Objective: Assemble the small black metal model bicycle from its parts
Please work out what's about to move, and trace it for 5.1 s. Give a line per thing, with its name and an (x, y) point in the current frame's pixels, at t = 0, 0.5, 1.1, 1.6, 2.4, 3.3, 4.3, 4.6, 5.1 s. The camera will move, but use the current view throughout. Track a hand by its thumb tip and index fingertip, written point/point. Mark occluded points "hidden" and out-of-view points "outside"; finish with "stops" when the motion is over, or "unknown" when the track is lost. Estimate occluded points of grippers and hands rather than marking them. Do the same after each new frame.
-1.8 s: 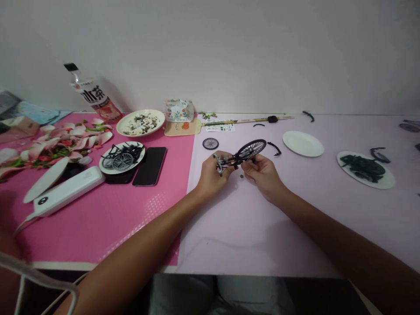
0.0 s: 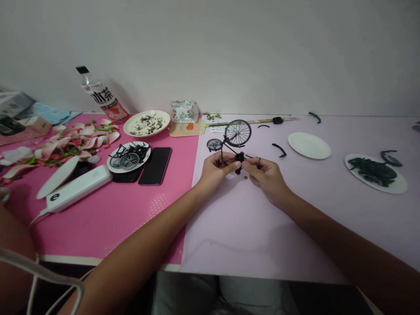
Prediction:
black metal model bicycle: (232, 149) (230, 150) (231, 151) (239, 144) (229, 146) (211, 138) (223, 142) (231, 147) (236, 149)
small black screwdriver: (259, 163) (255, 168) (255, 170) (262, 167) (256, 172) (237, 170) stops
left hand: (245, 164)/(234, 159) (238, 154)/(233, 160) (241, 164)/(232, 158) (237, 158)/(229, 150) (244, 161)/(236, 159) (219, 148)/(213, 146) (226, 155)/(222, 151) (232, 161)/(230, 157) (235, 164)/(232, 160)
right hand: (242, 163)/(243, 166) (237, 168)/(242, 170) (237, 170)/(241, 172) (247, 164)/(252, 167) (245, 168)/(248, 171) (236, 170)/(234, 172) (229, 170)/(226, 165) (240, 163)/(241, 160) (241, 163)/(246, 152)

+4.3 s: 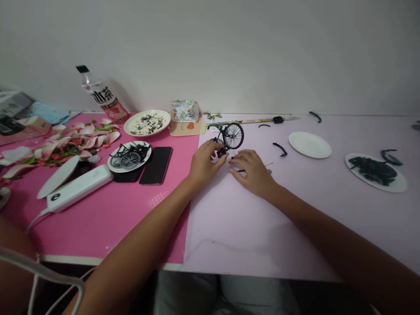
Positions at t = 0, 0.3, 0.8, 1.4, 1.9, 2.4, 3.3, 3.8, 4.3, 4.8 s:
black metal model bicycle: (224, 142) (232, 146) (237, 149) (238, 150) (235, 149) (230, 142) (209, 134) (215, 133) (209, 132) (208, 132)
left hand: (226, 155)/(223, 150) (233, 161)/(231, 156) (236, 163)/(233, 159) (236, 164)/(234, 160) (237, 163)/(232, 159) (233, 154)/(230, 150) (213, 143)/(213, 140) (220, 143)/(219, 140) (214, 141)/(213, 138) (214, 141)/(213, 140)
right hand: (230, 170)/(227, 165) (241, 162)/(242, 159) (242, 163)/(247, 152) (241, 163)/(248, 153) (237, 167)/(251, 151) (254, 153)/(253, 155) (218, 189)/(213, 169) (219, 188)/(213, 170) (220, 186)/(215, 164) (219, 187)/(214, 168)

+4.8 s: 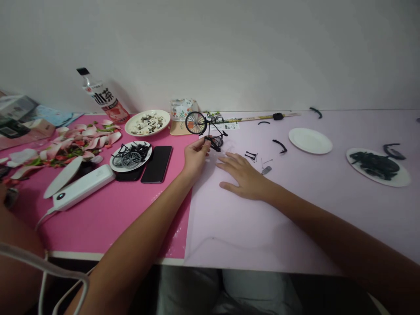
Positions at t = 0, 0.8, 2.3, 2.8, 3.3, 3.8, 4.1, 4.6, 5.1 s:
black metal model bicycle: (207, 130) (217, 134) (237, 146) (237, 146) (225, 140) (221, 138) (218, 137) (229, 141) (229, 141)
small black screwdriver: (241, 168) (241, 168) (241, 168) (241, 168) (241, 168) (238, 169) (244, 154) (250, 154) (251, 155)
left hand: (213, 139)/(212, 138) (222, 145)/(221, 142) (241, 158)/(241, 154) (240, 158)/(241, 154) (229, 151)/(229, 146) (223, 149)/(224, 145) (221, 148)/(222, 144) (229, 153)/(229, 148) (230, 153)/(230, 148)
right hand: (219, 184)/(214, 165) (233, 168)/(225, 167) (242, 155)/(255, 149) (243, 156)/(256, 151) (246, 156)/(245, 153) (240, 168)/(241, 170) (245, 157)/(244, 158) stops

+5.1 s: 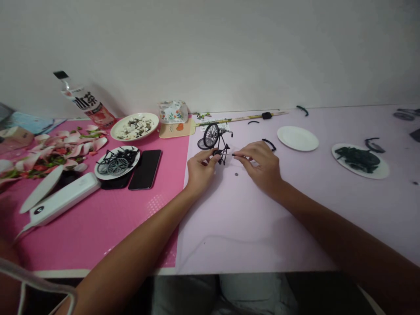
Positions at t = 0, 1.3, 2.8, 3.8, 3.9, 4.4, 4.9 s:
black metal model bicycle: (218, 143) (221, 144) (223, 143) (226, 147) stops
small black screwdriver: (239, 156) (240, 158) (240, 160) (262, 139) (262, 139) (262, 139) hidden
left hand: (219, 155)/(220, 149) (223, 156)/(222, 150) (222, 157)/(223, 151) (234, 169)/(231, 155) (233, 170)/(231, 155) (231, 166)/(229, 159) (233, 169)/(232, 159)
right hand: (236, 156)/(233, 157) (235, 160)/(236, 157) (233, 161)/(238, 164) (241, 148)/(257, 151) (242, 147)/(257, 151) (244, 145)/(258, 151) (233, 162)/(244, 163)

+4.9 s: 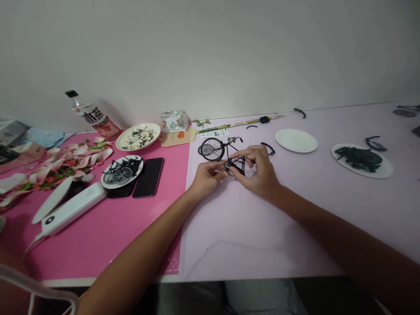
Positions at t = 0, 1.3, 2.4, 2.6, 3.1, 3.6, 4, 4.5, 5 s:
black metal model bicycle: (225, 154) (223, 152) (215, 148) (217, 149) (216, 149) (218, 150) (219, 150) (217, 149) (212, 148)
small black screwdriver: hidden (244, 150) (242, 159) (242, 160) (240, 161) (239, 162) (240, 163) (239, 162) (245, 152)
left hand: (233, 174)/(231, 164) (232, 173)/(229, 166) (225, 161)/(221, 158) (227, 162)/(222, 160) (225, 162)/(222, 159) (223, 162)/(223, 159) (224, 163)/(224, 162) (224, 162)/(222, 160) (224, 158)/(219, 156)
right hand: (232, 167)/(242, 168) (235, 166)/(243, 169) (240, 161)/(243, 167) (239, 161)/(242, 167) (236, 163)/(237, 165) (234, 163)/(237, 168) (235, 165)/(236, 164) (234, 164)/(237, 167) (247, 150)/(248, 161)

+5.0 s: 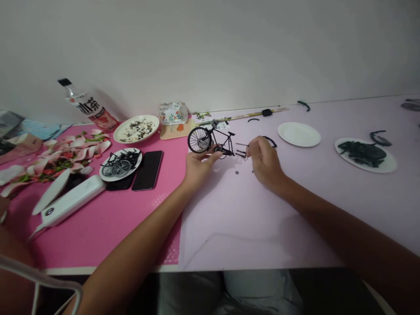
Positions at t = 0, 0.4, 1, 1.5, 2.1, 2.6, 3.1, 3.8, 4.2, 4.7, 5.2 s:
black metal model bicycle: (212, 141) (221, 149) (222, 149) (222, 151) (222, 150) (222, 151) (222, 152) (214, 144) stops
small black screwdriver: (245, 145) (262, 134) (264, 135) (263, 135) (263, 137) hidden hidden (241, 153) (241, 154) (237, 157) (239, 155)
left hand: (224, 151)/(219, 149) (232, 161)/(227, 154) (227, 158)/(227, 154) (229, 161)/(226, 155) (229, 163)/(226, 155) (231, 165)/(228, 157) (232, 165)/(230, 159) (223, 152)/(220, 150) (224, 155)/(220, 151) (225, 156)/(217, 152) (223, 155)/(216, 153)
right hand: (248, 143)/(249, 154) (238, 147)/(256, 148) (239, 147)/(258, 148) (238, 149)/(258, 150) (237, 148)/(256, 151) (234, 164)/(242, 164) (232, 164)/(243, 164) (236, 155)/(241, 162) (237, 155)/(242, 162) (234, 159)/(234, 160) (236, 154)/(240, 161)

